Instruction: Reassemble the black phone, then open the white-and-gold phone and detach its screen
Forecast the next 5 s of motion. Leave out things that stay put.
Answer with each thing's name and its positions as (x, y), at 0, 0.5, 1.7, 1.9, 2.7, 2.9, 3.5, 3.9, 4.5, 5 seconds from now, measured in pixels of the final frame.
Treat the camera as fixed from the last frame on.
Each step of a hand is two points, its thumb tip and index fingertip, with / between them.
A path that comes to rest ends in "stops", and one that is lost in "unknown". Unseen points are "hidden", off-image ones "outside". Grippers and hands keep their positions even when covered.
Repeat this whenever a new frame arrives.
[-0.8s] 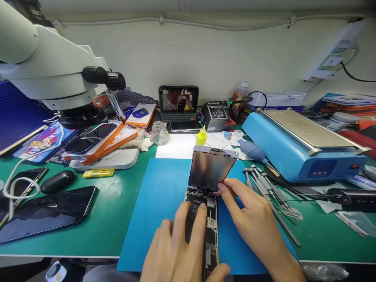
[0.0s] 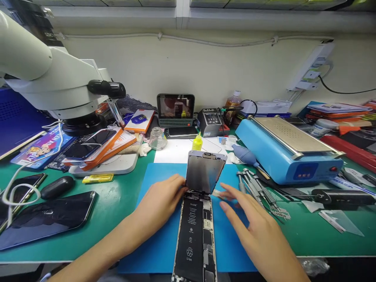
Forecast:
opened white-and-gold phone: (197, 210) (185, 213) (160, 209) (158, 208) (161, 211) (161, 210) stops
gray precision screwdriver: (241, 184) (241, 184) (237, 191) (237, 186) (191, 180) (189, 184) (185, 185) (184, 185) (266, 183) hidden
left hand: (194, 194)/(190, 188) (169, 192)/(172, 198) (141, 187)/(138, 169) (139, 189)/(134, 181) (146, 198)/(154, 194) (148, 198)/(154, 193) (150, 199)/(154, 193) (152, 202)/(155, 193) (152, 210)/(155, 196) (153, 208)/(155, 195)
right hand: (223, 201)/(217, 187) (207, 235)/(196, 204) (236, 173)/(243, 173) (234, 177)/(239, 172) (203, 182)/(199, 180) (199, 186)/(196, 183) (196, 193)/(193, 189) (196, 190)/(193, 181) (267, 183)/(272, 186) (247, 182)/(253, 180)

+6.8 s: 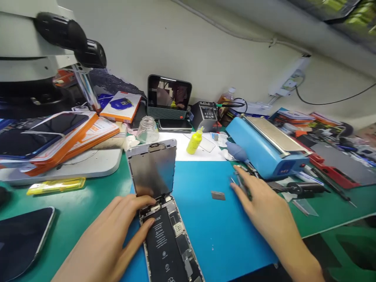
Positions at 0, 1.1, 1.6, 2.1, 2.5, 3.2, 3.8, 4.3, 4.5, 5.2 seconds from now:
dark gray precision screwdriver: hidden (250, 177) (267, 172) (271, 184) (257, 170) hidden hidden hidden hidden hidden
silver-gray precision screwdriver: hidden hidden hidden hidden hidden (252, 172) (223, 187) (172, 187) stops
right hand: (232, 180)/(233, 166) (246, 183)/(253, 185) (258, 175)/(261, 170) (271, 181)/(260, 172) (254, 171)/(259, 168) (241, 173)/(243, 172) (222, 190)/(225, 166) (170, 190)/(171, 166) stops

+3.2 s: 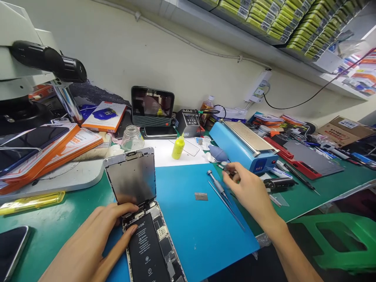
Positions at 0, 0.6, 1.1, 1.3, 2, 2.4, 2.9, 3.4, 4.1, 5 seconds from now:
silver-gray precision screwdriver: (230, 171) (199, 186) (150, 190) (149, 189) (148, 190) (143, 192) (145, 197) (161, 188) hidden (225, 188)
left hand: (128, 228)/(132, 208) (133, 221)/(138, 207) (133, 223)/(138, 208) (133, 223)/(138, 207) (132, 224)/(137, 209) (132, 225)/(137, 209) (131, 219)/(136, 209) (135, 210)/(141, 210) (139, 211)/(141, 211) (139, 212)/(139, 212)
right hand: (220, 173)/(222, 171) (199, 189)/(200, 167) (149, 193)/(148, 170) (149, 196)/(146, 172) (149, 195)/(146, 171) (143, 198)/(132, 181) (151, 200)/(139, 180) (159, 196)/(161, 170) unknown

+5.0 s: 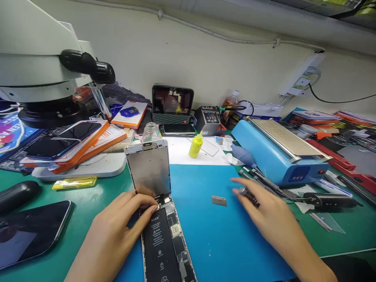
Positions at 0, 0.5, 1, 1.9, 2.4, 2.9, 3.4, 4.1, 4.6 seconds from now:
opened white-and-gold phone: (160, 213) (158, 214) (156, 215) (149, 215) (155, 214) (159, 213) stops
silver-gray precision screwdriver: (250, 197) (240, 201) (262, 189) (153, 216) (200, 186) (214, 171) (215, 181) (178, 180) (178, 181)
flat metal razor blade: (219, 201) (219, 201) (243, 190) stops
left hand: (155, 207)/(155, 207) (152, 204)/(155, 207) (148, 200)/(156, 205) (137, 197)/(149, 201) (140, 199)/(152, 191) (149, 207)/(161, 205) (152, 207)/(159, 209) stops
right hand: (239, 188)/(233, 181) (222, 195)/(225, 201) (243, 181)/(239, 179) (151, 200)/(144, 201) (187, 177)/(184, 180) (201, 172)/(203, 169) (213, 176)/(217, 155) (174, 185)/(176, 164) (173, 186)/(175, 164)

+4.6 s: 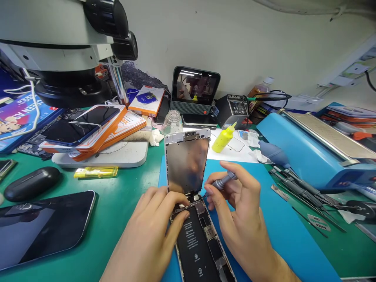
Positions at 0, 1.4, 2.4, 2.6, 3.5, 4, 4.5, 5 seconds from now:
opened white-and-gold phone: (192, 211) (192, 211) (194, 215) (202, 216) (249, 259) (249, 259) (196, 221) (190, 213)
silver-gray precision screwdriver: (220, 183) (214, 189) (251, 212) (265, 225) (321, 209) (309, 204) (246, 196) (221, 195)
left hand: (181, 209)/(188, 210) (181, 209)/(189, 208) (185, 235)/(190, 224) (202, 236)/(208, 236) (235, 176)/(232, 163) (263, 196)/(251, 198) (184, 232)/(191, 229) (179, 227)/(188, 222)
right hand: (211, 187)/(220, 163) (219, 196)/(214, 169) (240, 215)/(270, 189) (256, 231)/(299, 206) (327, 206)/(318, 184) (314, 202)/(307, 179) (234, 202)/(255, 172) (212, 202)/(224, 174)

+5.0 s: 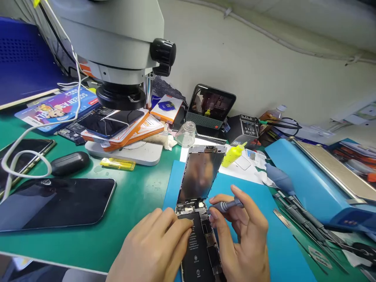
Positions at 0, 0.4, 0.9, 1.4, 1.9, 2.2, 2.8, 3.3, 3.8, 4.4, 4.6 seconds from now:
opened white-and-gold phone: (194, 218) (195, 217) (194, 218) (197, 220) (198, 218) (202, 221) (204, 216) stops
silver-gray precision screwdriver: (226, 205) (215, 210) (222, 208) (223, 211) (245, 214) (248, 220) (274, 237) (335, 239) (345, 246) (327, 235) (327, 238)
left hand: (182, 228)/(191, 226) (182, 229)/(189, 227) (182, 230)/(189, 228) (168, 196)/(160, 174) (180, 202)/(182, 183) (173, 205)/(178, 190) (201, 226)/(205, 232) (234, 195)/(236, 200) (233, 196)/(232, 187) unknown
right hand: (216, 211)/(232, 186) (210, 212)/(222, 194) (221, 216)/(229, 189) (226, 221)/(232, 193) (246, 217)/(261, 196) (248, 221)/(260, 201) (276, 235)/(301, 220) (346, 238)/(355, 225) (351, 242)/(360, 229) (326, 228)/(337, 214) (322, 231)/(337, 215)

